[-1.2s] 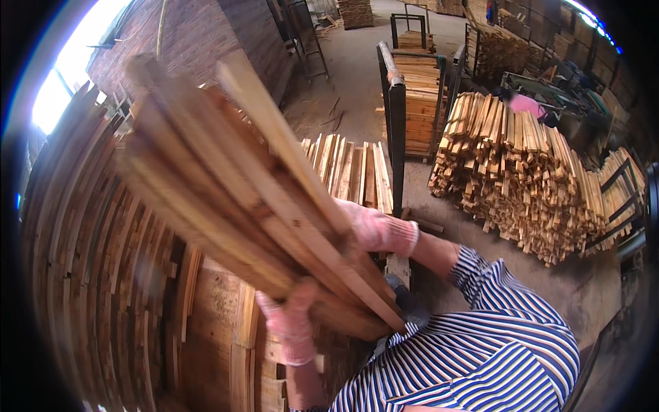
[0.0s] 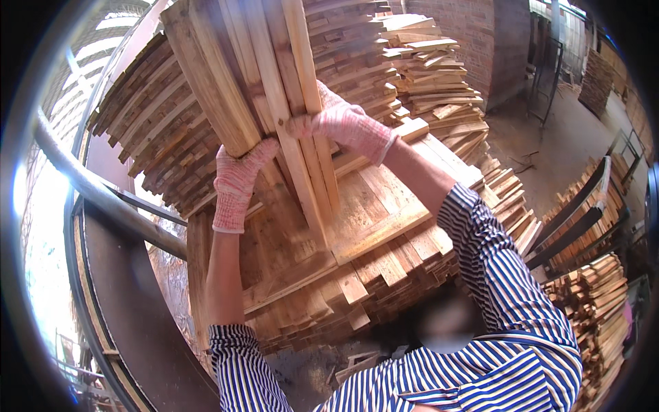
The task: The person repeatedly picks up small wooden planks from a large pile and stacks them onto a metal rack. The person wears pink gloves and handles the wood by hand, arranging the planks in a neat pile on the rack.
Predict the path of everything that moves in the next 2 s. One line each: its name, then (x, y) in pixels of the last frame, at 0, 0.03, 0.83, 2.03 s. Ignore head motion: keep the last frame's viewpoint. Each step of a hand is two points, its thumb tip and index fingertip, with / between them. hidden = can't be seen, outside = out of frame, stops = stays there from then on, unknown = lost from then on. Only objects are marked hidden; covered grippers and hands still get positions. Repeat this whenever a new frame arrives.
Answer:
bundle of wooden planks: (270, 113) (265, 122) (336, 232) (329, 232)
wide wooden plank: hidden hidden (264, 291) (213, 299)
left hand: (276, 150)/(264, 134) (269, 153)/(258, 138) (251, 271)/(268, 270) (184, 283)/(201, 275)
right hand: (288, 129)/(288, 98) (278, 132)/(282, 100) (370, 186)/(385, 165) (190, 272)/(204, 255)

